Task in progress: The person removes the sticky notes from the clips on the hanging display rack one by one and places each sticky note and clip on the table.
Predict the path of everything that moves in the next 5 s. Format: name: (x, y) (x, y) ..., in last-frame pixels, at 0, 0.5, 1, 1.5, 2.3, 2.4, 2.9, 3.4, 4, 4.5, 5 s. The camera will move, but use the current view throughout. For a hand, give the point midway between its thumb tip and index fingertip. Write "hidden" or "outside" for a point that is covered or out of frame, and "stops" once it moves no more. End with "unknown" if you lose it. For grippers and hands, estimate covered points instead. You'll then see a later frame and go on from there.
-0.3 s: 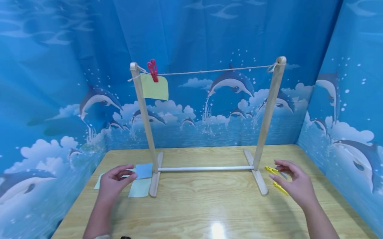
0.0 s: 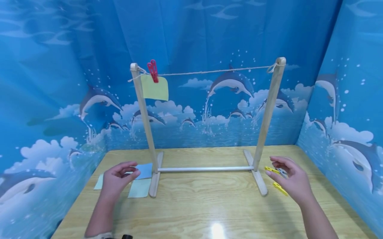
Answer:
left hand: (138, 166) (145, 157) (153, 145) (159, 133) (167, 118) (168, 116) (171, 108) (169, 104) (166, 101) (162, 98) (162, 99)
right hand: (269, 165) (257, 155) (246, 139) (235, 124) (205, 103) (201, 100) (182, 84) (167, 74) (154, 65) (152, 66) (149, 70)

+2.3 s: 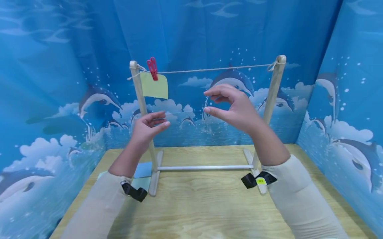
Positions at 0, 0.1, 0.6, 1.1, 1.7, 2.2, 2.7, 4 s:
red clothespin: (153, 68) (153, 68) (153, 68) (153, 68) (153, 68) (152, 69) (151, 67) (170, 58)
left hand: (166, 116) (168, 114) (171, 107) (168, 103) (166, 99) (161, 96) (161, 97) (158, 102)
right hand: (205, 102) (200, 98) (181, 82) (167, 73) (154, 63) (151, 64) (149, 68) (171, 50)

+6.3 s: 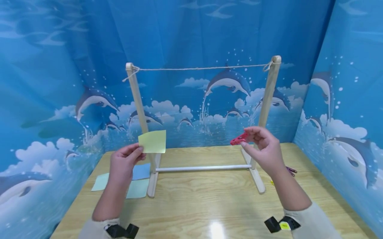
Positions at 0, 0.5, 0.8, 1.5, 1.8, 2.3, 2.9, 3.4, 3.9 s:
yellow sticky note: (153, 142) (150, 153) (148, 156) (139, 162) (136, 167) (125, 174) (116, 186) (117, 189) (119, 188)
red clothespin: (239, 139) (251, 148) (255, 153) (266, 162) (272, 166) (284, 176) (302, 179) (296, 185) (293, 188)
left hand: (142, 144) (140, 155) (138, 159) (128, 168) (125, 175) (116, 183) (105, 193) (106, 195) (109, 197)
right hand: (243, 137) (255, 147) (259, 153) (269, 164) (276, 169) (287, 179) (303, 183) (298, 188) (298, 189)

